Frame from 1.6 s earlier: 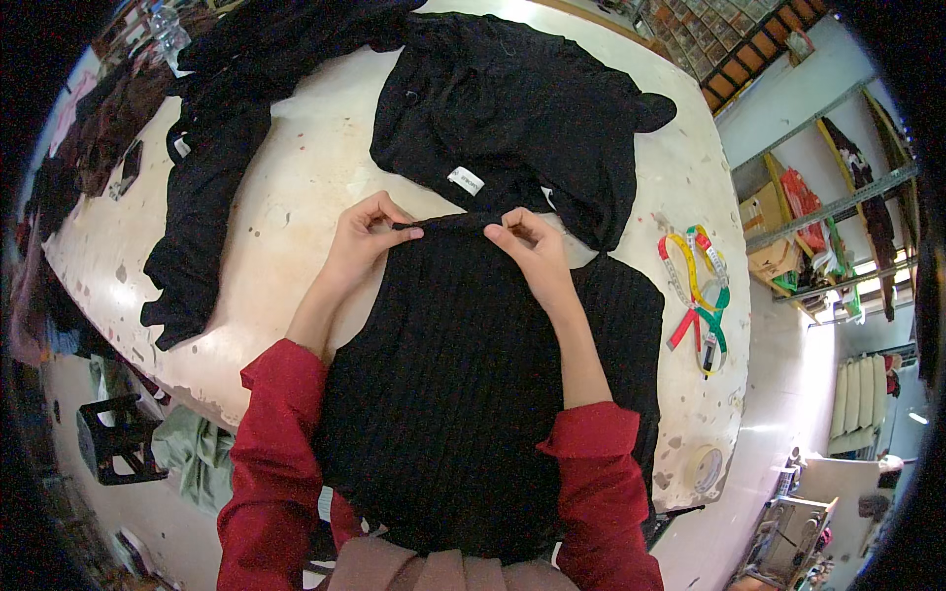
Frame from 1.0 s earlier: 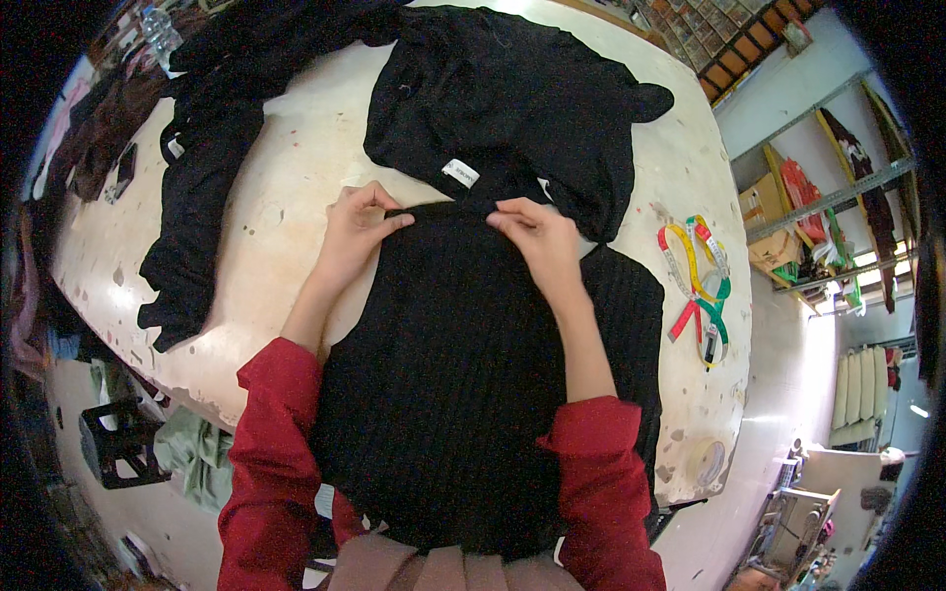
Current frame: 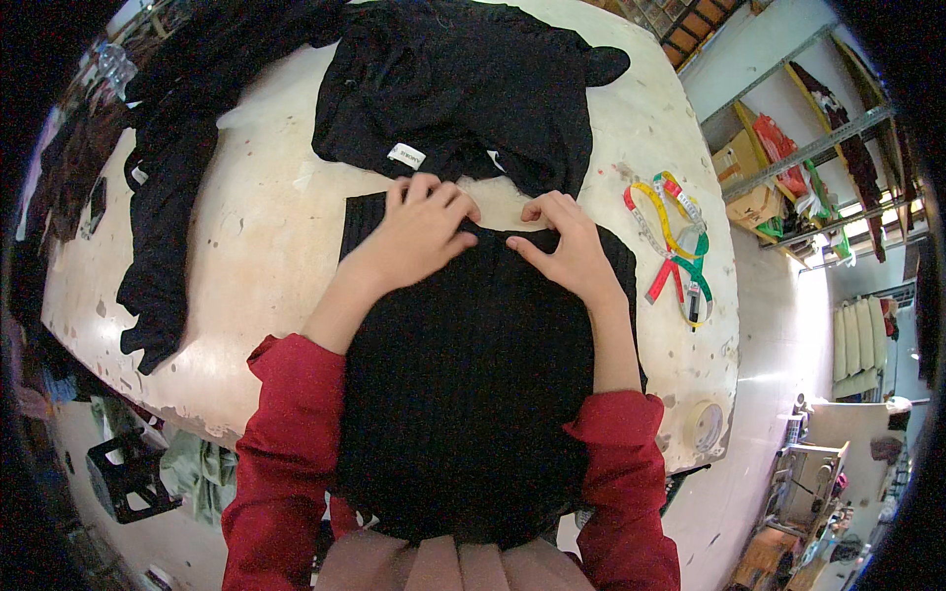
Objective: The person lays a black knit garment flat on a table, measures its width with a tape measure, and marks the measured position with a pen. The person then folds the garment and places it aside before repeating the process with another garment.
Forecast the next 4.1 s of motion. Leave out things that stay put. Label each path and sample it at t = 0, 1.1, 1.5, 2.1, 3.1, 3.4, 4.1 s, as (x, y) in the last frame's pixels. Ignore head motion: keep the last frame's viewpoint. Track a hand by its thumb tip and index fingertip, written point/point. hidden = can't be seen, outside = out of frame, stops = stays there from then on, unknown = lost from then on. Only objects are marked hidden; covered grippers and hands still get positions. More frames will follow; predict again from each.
black ribbed knit garment: (470, 369) (475, 372) (470, 372) (486, 368) (492, 374) (490, 376) (508, 380)
left hand: (466, 241)/(471, 212) (491, 242)/(478, 235) (477, 241)/(469, 236) (547, 202)/(530, 202) (555, 227)/(549, 213) stops
right hand: (514, 237)/(527, 217) (587, 204)/(583, 212) (572, 205)/(579, 211) (627, 234)/(617, 238) (612, 264)/(627, 255) (613, 261)/(627, 258) (639, 392)/(632, 389)

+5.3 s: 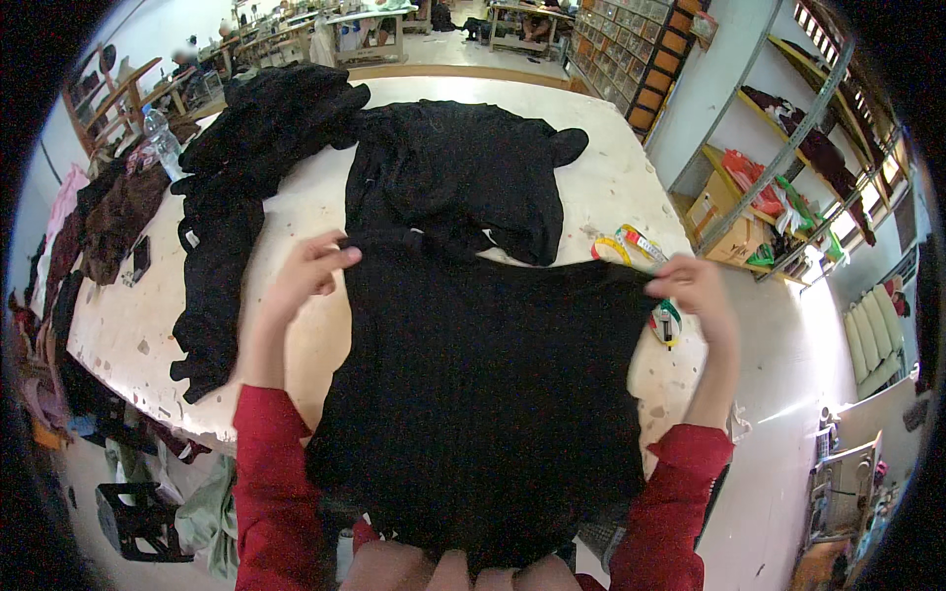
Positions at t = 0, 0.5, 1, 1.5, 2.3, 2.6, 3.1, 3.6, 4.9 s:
black ribbed knit garment: (480, 399) (525, 136) (474, 338) (461, 329) (487, 311) (486, 299) (473, 310) (475, 315) (459, 319)
left hand: (356, 253)/(353, 244) (114, 229)/(110, 185) (297, 353)/(303, 346) (312, 295)/(298, 290) (541, 176)/(532, 147) (550, 187)/(534, 163) (556, 196)/(554, 182) (549, 197)/(547, 188) (374, 193)/(377, 196)
right hand: (650, 287)/(660, 281) (822, 248)/(827, 242) (647, 348)/(635, 351) (596, 301)/(613, 303) (567, 171)/(583, 157) (564, 184)/(570, 170) (562, 185)/(563, 183) (558, 190)/(559, 190) (555, 208)/(557, 209)

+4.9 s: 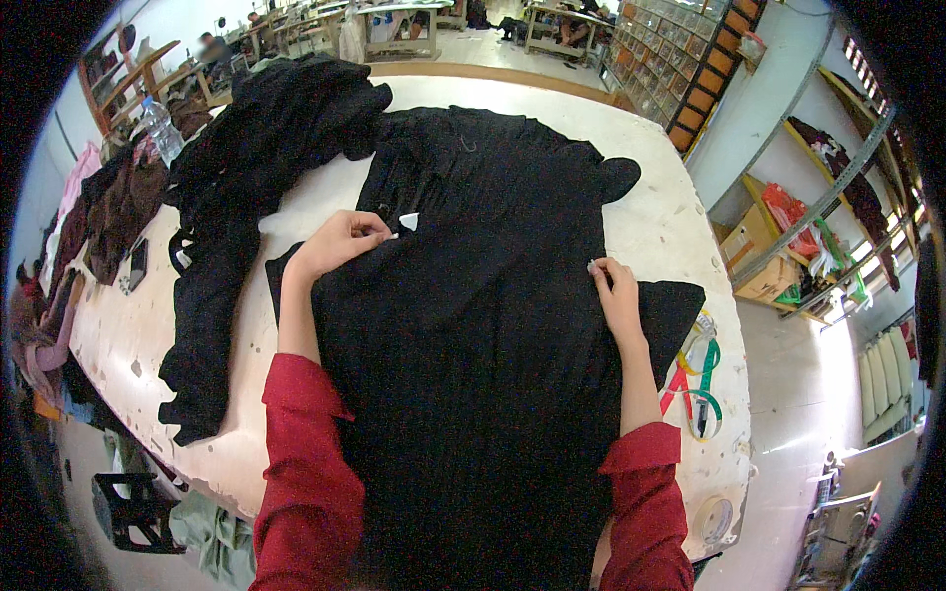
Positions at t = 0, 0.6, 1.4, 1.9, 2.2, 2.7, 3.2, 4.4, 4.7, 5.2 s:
multicolored tape measure: (695, 375) (695, 375) (695, 375) (695, 375) (695, 375) (695, 375) (702, 358) (586, 512) (541, 501) (546, 490)
left hand: (383, 239)/(387, 240) (387, 226)/(382, 221) (381, 217)/(376, 211) (256, 334)/(246, 337) (287, 418)/(283, 433) (290, 418)/(284, 422) (276, 439)/(284, 425) (296, 443)/(295, 426) (318, 447)/(303, 430) (307, 445)/(292, 422)
right hand: (593, 267)/(594, 266) (593, 267)/(596, 265) (619, 248)/(622, 241) (656, 403)/(649, 420) (633, 448)/(615, 474) (621, 459)/(628, 467) (674, 389)/(671, 382) (481, 459)/(484, 458) (315, 454)/(317, 451) (313, 448)/(318, 445)

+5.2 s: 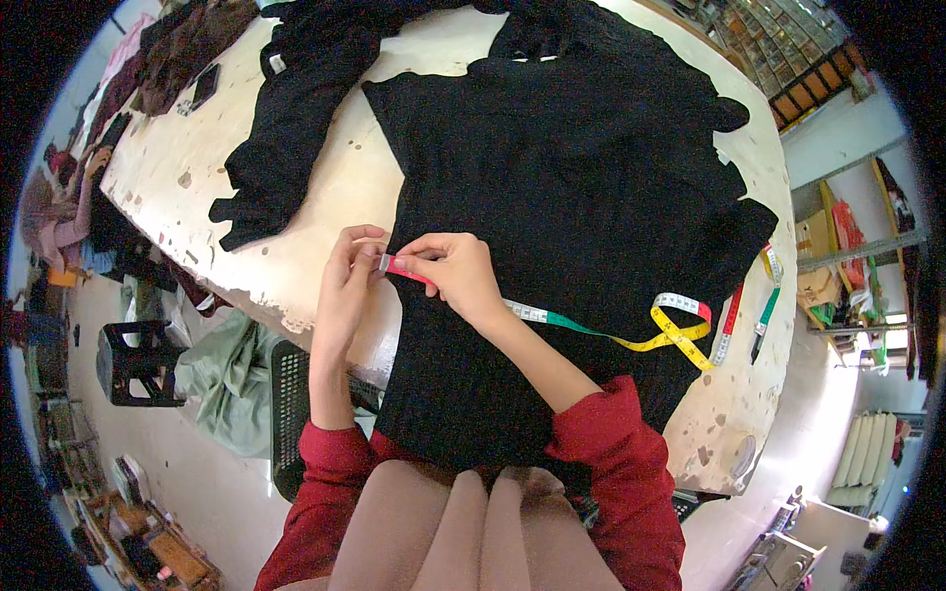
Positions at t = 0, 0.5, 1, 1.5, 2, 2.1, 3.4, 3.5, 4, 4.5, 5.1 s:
black ribbed knit garment: (554, 251) (554, 251) (554, 251) (554, 251) (554, 251) (554, 251) (556, 261) (553, 261) (558, 266) stops
multicolored tape measure: (650, 340) (637, 346) (656, 348) (650, 350) (648, 335) (643, 346) (639, 341) (637, 340) (643, 359) (642, 367) (615, 372)
left hand: (386, 256)/(375, 230) (372, 251)/(371, 240) (357, 245)/(356, 235) (347, 244)/(346, 232) (340, 244)/(341, 233) (343, 244)/(343, 234) (355, 247)/(352, 238) (354, 250)/(353, 240) (347, 248)/(344, 239) (359, 268)/(351, 245) (384, 282)/(372, 265)
right hand: (396, 259)/(399, 259) (649, 355)/(655, 349) (698, 368)/(695, 361) (681, 372)/(688, 363) (688, 357)/(683, 357) (689, 355)/(682, 357) (689, 355)/(686, 355) (684, 356)/(681, 358) (699, 363)/(698, 367) (678, 385)/(679, 394) (691, 358)/(718, 344)

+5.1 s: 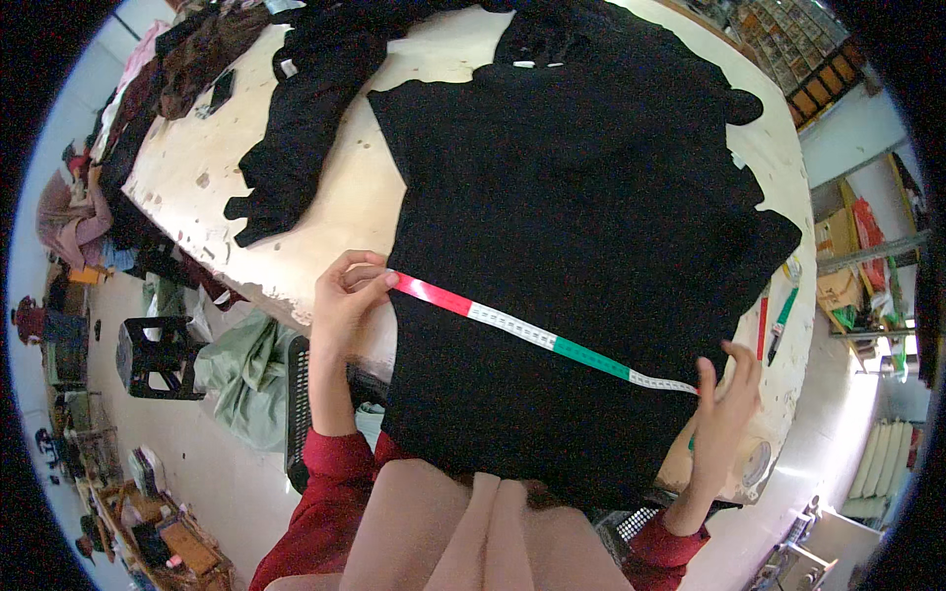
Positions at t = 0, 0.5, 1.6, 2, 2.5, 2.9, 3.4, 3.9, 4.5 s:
multicolored tape measure: (621, 371) (629, 367) (624, 374) (628, 373) (635, 375) (646, 368) (650, 360) (642, 368) (643, 369)
left hand: (392, 275)/(382, 258) (389, 284)/(391, 256) (393, 275)/(372, 256) (386, 277)/(384, 258) (385, 279)/(385, 263) (372, 269)/(372, 256) (362, 266)/(364, 253) stops
right hand: (705, 360)/(733, 345) (411, 262)/(420, 256) (414, 278)/(414, 277) (403, 276)/(411, 289) (422, 303)/(429, 301) (701, 396)/(697, 390) (716, 389)/(714, 380) (703, 394)/(707, 381) (698, 388)/(705, 388)

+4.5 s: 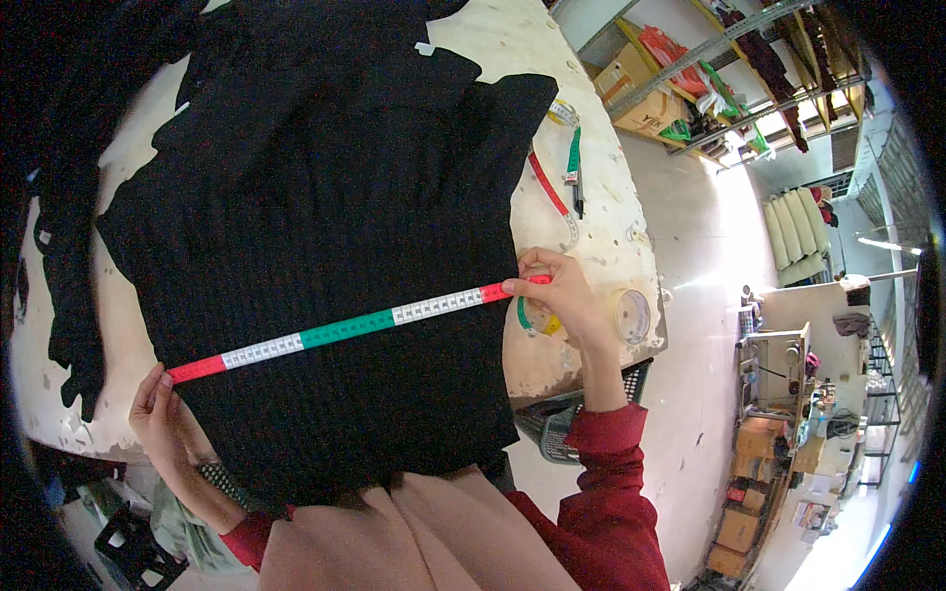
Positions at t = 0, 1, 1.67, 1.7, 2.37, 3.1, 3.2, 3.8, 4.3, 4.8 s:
multicolored tape measure: (436, 304) (426, 299) (436, 326) (435, 325) (426, 303) (435, 323) (435, 321) (437, 324) (427, 345) (430, 331)
left hand: (165, 378)/(160, 364) (162, 377)/(157, 363) (161, 377)/(156, 363) (162, 378)/(156, 363) (167, 374)/(162, 361) (164, 383)/(157, 367) (162, 381)/(155, 366) (161, 380)/(153, 367) (142, 375)/(145, 374) (509, 243)/(523, 243)
right hand: (507, 287)/(518, 282) (501, 286)/(506, 286) (525, 292)/(522, 287) (527, 292)/(522, 286) (509, 293)/(516, 279) (514, 307)/(525, 276) (521, 305)/(525, 273) (521, 304)/(529, 274) (529, 329)/(531, 293) (491, 323)/(492, 296)

